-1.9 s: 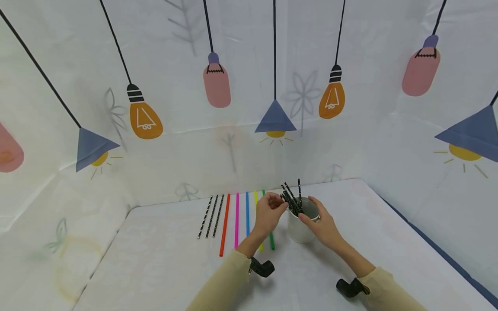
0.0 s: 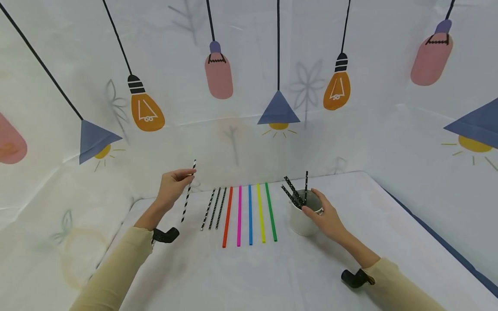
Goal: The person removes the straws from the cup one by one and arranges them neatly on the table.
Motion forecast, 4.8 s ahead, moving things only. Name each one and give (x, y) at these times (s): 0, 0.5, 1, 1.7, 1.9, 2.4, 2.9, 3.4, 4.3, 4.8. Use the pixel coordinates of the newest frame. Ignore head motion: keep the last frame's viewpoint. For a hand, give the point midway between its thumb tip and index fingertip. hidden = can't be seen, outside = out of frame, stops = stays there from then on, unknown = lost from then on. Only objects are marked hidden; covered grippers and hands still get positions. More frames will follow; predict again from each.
black and white striped straw: (188, 191) (187, 199) (191, 202) (199, 204) (198, 205) (199, 206) stops
left hand: (193, 175) (191, 183) (194, 186) (199, 192) (199, 193) (201, 197) (203, 199) stops

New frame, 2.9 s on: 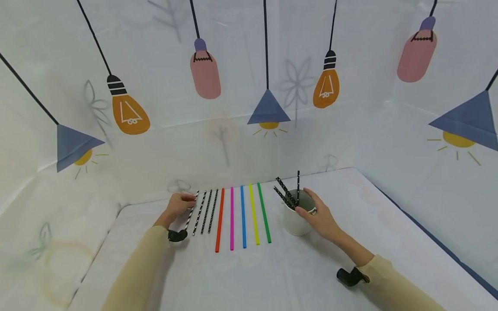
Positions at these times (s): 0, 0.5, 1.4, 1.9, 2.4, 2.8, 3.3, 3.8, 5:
plain black straw: hidden hidden hidden hidden hidden hidden hidden (288, 201) (269, 191)
left hand: (194, 202) (195, 204) (195, 203) (195, 204) (192, 200) (202, 188) (244, 188) (279, 193) (256, 185)

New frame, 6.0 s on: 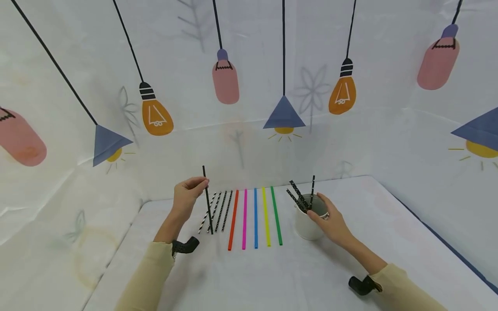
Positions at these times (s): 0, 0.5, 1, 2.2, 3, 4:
plain black straw: (208, 200) (196, 204) (196, 208) (200, 211) stops
left hand: (206, 182) (200, 188) (198, 194) (203, 201) stops

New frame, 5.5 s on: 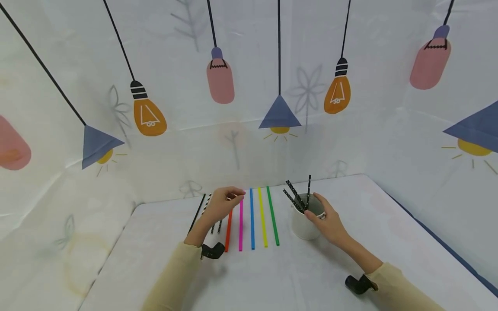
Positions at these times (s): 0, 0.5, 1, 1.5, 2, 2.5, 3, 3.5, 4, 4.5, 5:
black straw with white dots: hidden hidden (295, 203) (296, 203) (288, 198) (259, 182) (229, 207) (212, 237) (208, 252) (210, 261) (210, 265)
left hand: (244, 198) (278, 201) (295, 204) (296, 200) (283, 190) (253, 169) (226, 190) (213, 220) (210, 233) (212, 243) (215, 249)

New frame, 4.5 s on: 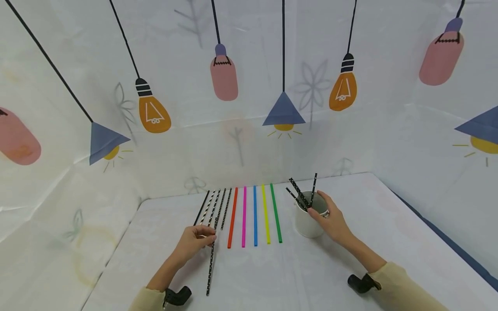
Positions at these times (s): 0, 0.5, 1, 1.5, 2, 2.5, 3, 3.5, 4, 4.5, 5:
left hand: (215, 239) (218, 245) (220, 248) (220, 250) (220, 250) (220, 250) (221, 250) (220, 231) (261, 217) (284, 202) (294, 195)

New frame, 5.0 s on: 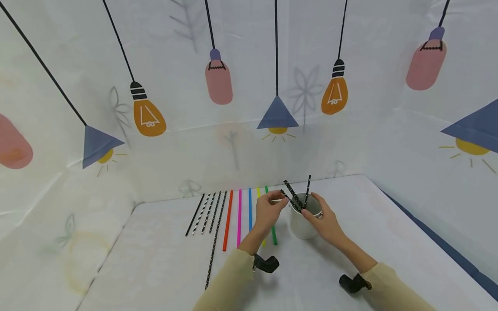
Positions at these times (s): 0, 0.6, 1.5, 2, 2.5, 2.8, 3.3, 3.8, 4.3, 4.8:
black straw with white specks: (292, 202) (291, 203) (245, 192) (219, 217) (200, 246) (194, 258) (199, 268) stops
left hand: (288, 196) (286, 194) (234, 174) (211, 193) (203, 219) (201, 232) (205, 246) stops

